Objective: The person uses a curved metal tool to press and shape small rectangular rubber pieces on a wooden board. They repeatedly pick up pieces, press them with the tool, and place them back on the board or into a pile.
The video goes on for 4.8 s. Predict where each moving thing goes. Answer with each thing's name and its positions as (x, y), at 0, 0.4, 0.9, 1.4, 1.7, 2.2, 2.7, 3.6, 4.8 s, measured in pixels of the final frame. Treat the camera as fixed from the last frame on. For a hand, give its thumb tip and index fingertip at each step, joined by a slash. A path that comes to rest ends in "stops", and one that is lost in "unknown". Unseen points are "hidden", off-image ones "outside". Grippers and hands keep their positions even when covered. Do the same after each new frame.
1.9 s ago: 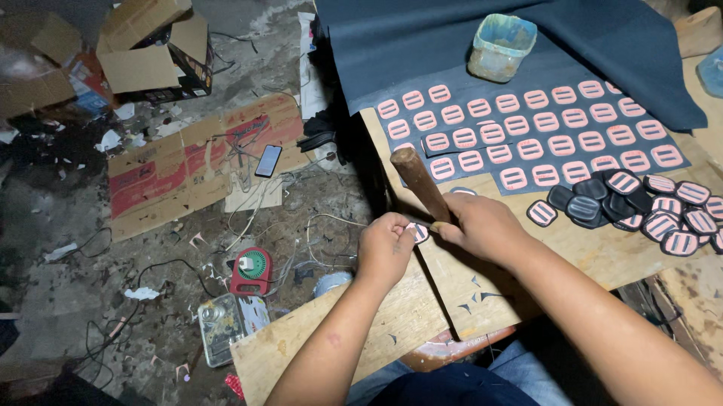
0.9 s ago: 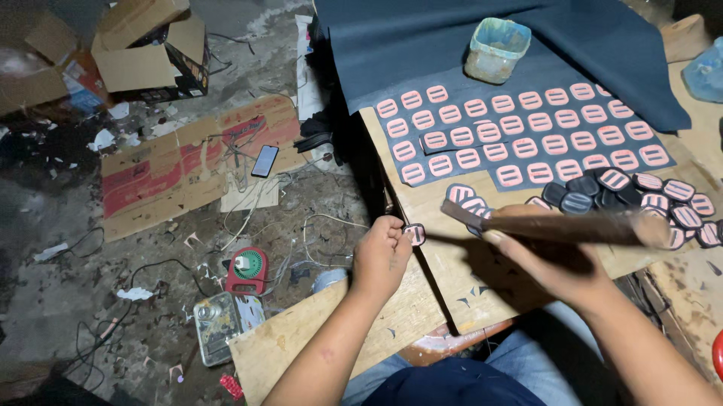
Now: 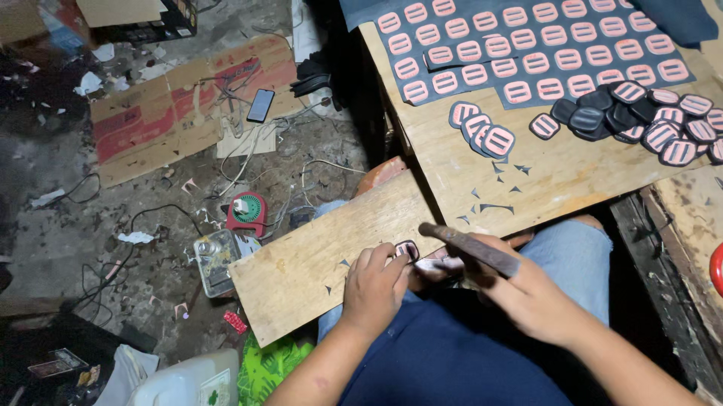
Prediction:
wooden-handled hammer with curved metal head: (472, 257) (431, 249) (411, 254) (448, 240) (443, 243) (452, 239) (435, 249) (453, 249) (496, 243)
pink and black rubber buckle piece: (406, 253) (404, 253) (404, 253) (404, 252) (403, 253) (405, 252) (404, 251) (407, 252) (395, 228)
left hand: (407, 273)/(407, 258) (408, 273)/(408, 260) (408, 278)/(404, 274) (410, 266)/(399, 248) (412, 265)/(394, 243) (411, 267)/(396, 242) (419, 266)/(392, 231) (417, 263)/(398, 236) (397, 233)/(392, 222)
right hand: (474, 284)/(451, 239) (442, 268)/(436, 249) (419, 273)/(416, 252) (448, 266)/(446, 244) (440, 267)/(436, 246) (454, 263)/(448, 244) (438, 268)/(430, 248) (443, 268)/(439, 262) (496, 232)/(480, 235)

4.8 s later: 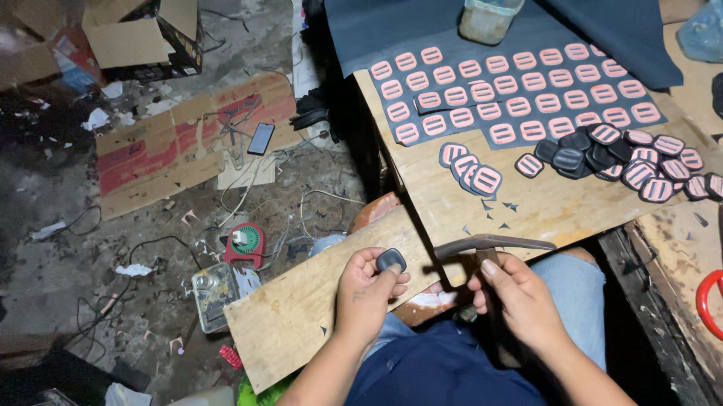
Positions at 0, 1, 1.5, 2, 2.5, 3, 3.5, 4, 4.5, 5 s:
wooden-handled hammer with curved metal head: (490, 276) (534, 266) (534, 271) (512, 281) (508, 277) (492, 255) (482, 237) (503, 256) (503, 256) (487, 244)
pink and black rubber buckle piece: (391, 262) (425, 296) (429, 298) (415, 264) (413, 259) (412, 245) (442, 255) (582, 149) hidden hidden
pink and black rubber buckle piece: (485, 180) (485, 180) (485, 180) (485, 180) (485, 180) (485, 180) (485, 180) (485, 180) (492, 177) (437, 231)
left hand: (393, 268)/(388, 256) (436, 298)/(437, 298) (444, 301)/(443, 299) (417, 272)/(408, 248) (415, 257)/(413, 242) (408, 247)/(409, 234) (434, 257)/(437, 250) (453, 257)/(453, 250) (437, 260)/(436, 251) (432, 230)/(431, 223)
right hand: (489, 265)/(474, 268) (523, 259)/(504, 263) (523, 263)/(505, 265) (510, 252)/(486, 252) (512, 252)/(491, 248) (486, 267)/(494, 242) (476, 251)/(484, 229) (575, 146)/(594, 130) (477, 185)/(490, 177) (473, 273)/(484, 232)

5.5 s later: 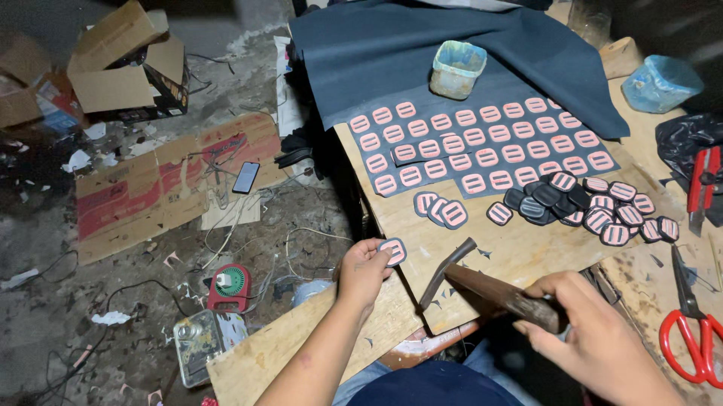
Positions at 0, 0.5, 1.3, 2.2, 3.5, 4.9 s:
wooden-handled hammer with curved metal head: (488, 289) (439, 237) (399, 205) (398, 198) (391, 213) (402, 203)
right hand: (522, 331)/(533, 295) (433, 261)/(443, 248) (410, 239)/(425, 222) (407, 235)/(415, 217) (412, 242)/(419, 227) (415, 241)/(415, 222)

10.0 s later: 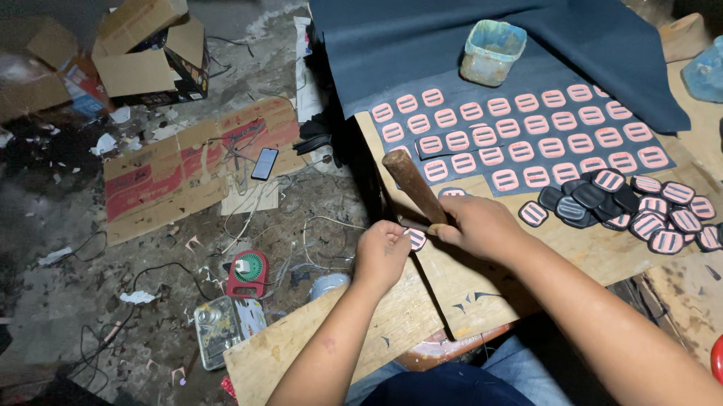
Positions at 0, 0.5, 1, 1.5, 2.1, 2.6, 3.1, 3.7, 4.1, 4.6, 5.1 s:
wooden-handled hammer with curved metal head: (419, 192) (420, 195) (418, 193) (432, 200) (418, 191) (430, 193) (432, 201) (407, 189) (421, 194) (411, 201) (418, 203)

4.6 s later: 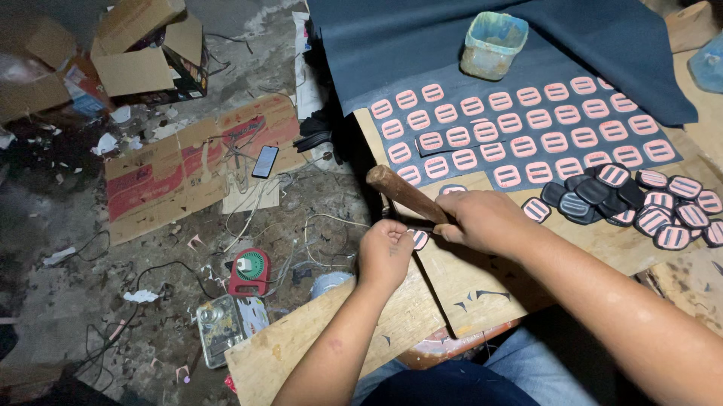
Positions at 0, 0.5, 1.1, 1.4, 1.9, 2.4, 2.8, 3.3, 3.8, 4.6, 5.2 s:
wooden-handled hammer with curved metal head: (411, 198) (419, 200) (435, 197) (557, 266) (502, 374) (436, 327) (420, 331) (414, 336) (429, 322) (443, 321) (447, 324)
pink and black rubber buckle piece: (418, 239) (421, 239) (421, 241) (412, 261) (406, 330) (407, 333) (402, 334) stops
left hand: (410, 235)/(404, 234) (412, 235)/(410, 234) (410, 234)/(405, 233) (403, 260)/(398, 252) (408, 344)/(401, 331) (411, 351)/(410, 336) (412, 354)/(410, 346) (412, 355)/(405, 357) (410, 351)/(405, 342) (412, 352)/(397, 325) (417, 337)/(396, 321)
right hand: (439, 234)/(446, 219) (442, 235)/(450, 217) (454, 240)/(456, 222) (512, 271)/(513, 250) (495, 357)/(480, 334) (448, 359)/(441, 333) (430, 353)/(430, 336) (426, 361)/(422, 336) (441, 349)/(434, 328) (451, 351)/(443, 324) (447, 352)/(441, 328)

